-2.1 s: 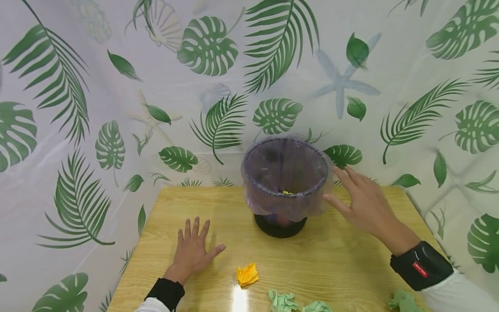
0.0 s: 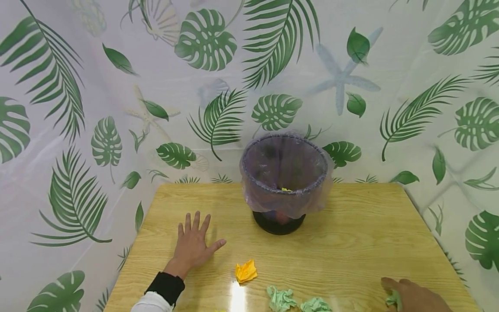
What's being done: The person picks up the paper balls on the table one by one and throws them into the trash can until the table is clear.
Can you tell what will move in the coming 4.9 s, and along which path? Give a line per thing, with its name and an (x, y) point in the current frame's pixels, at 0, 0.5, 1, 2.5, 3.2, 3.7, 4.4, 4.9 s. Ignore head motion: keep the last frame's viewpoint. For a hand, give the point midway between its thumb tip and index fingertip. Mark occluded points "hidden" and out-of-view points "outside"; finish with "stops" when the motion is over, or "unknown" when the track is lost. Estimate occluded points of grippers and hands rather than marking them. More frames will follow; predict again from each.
green crumpled paper ball: (394, 300) hidden hidden (349, 189) (317, 167) (297, 169) hidden hidden

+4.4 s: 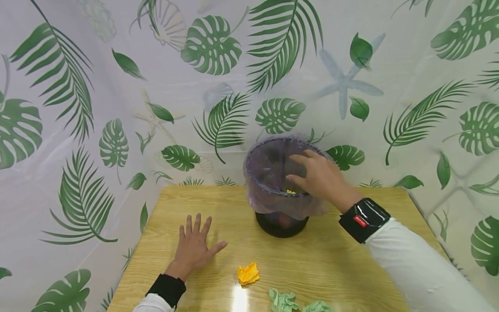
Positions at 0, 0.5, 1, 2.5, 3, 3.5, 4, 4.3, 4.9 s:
green crumpled paper ball: (317, 308) (317, 308) (317, 308) (317, 308) (317, 308) (315, 311) (316, 308) (320, 286) (324, 214)
right hand: (294, 167) (304, 168) (328, 179) (315, 268) (309, 291) (313, 307) (320, 299) (320, 275) (327, 209)

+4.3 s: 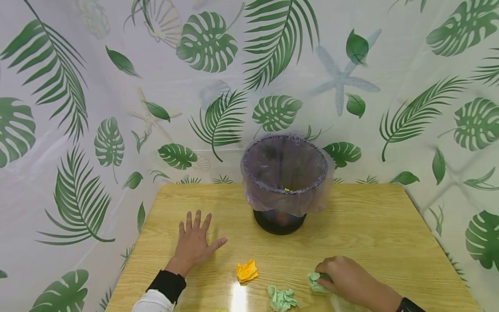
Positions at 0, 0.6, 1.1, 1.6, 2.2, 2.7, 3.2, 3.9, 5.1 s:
green crumpled paper ball: (317, 282) (322, 210) (311, 167) (294, 164) hidden hidden hidden hidden hidden
right hand: (318, 271) (324, 206) (317, 166) (300, 162) (301, 166) (323, 178) (341, 197) (347, 216) (346, 220)

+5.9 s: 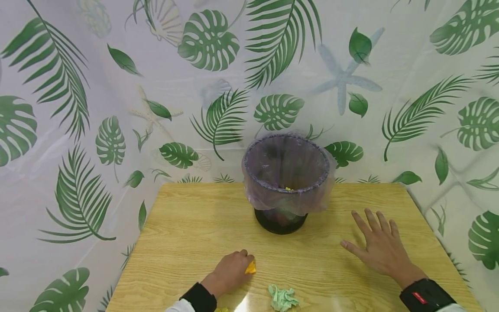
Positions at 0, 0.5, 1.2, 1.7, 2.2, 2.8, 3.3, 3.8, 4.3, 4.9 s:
orange crumpled paper ball: (250, 267) (243, 245) (230, 196) (242, 173) (265, 164) (284, 166) (270, 214) stops
left hand: (259, 259) (255, 236) (243, 193) (252, 173) (273, 164) (291, 165) (289, 166) (271, 170) (245, 184) (228, 205)

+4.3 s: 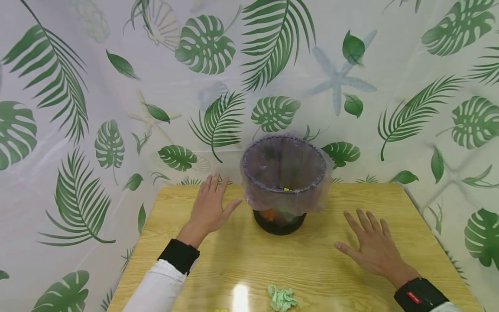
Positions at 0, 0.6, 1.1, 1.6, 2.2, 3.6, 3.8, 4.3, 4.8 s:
green crumpled paper ball: (282, 298) (282, 298) (282, 298) (282, 298) (282, 298) (279, 299) (280, 298) (282, 270) (292, 227)
left hand: (243, 185) (226, 207) (223, 217) unknown
right hand: (341, 221) (339, 222) (337, 223) (323, 231) (289, 262) (284, 294) (287, 293) (288, 267) (298, 228)

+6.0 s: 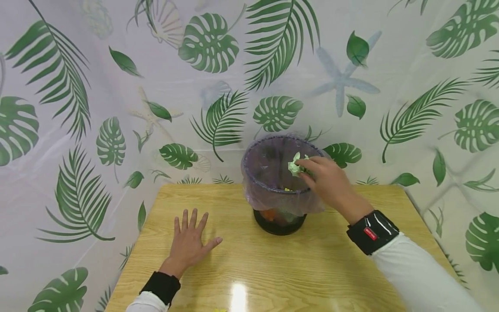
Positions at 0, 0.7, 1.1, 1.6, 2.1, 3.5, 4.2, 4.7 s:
right hand: (301, 169) (297, 170) (308, 172) (329, 183) (345, 198) (347, 219) stops

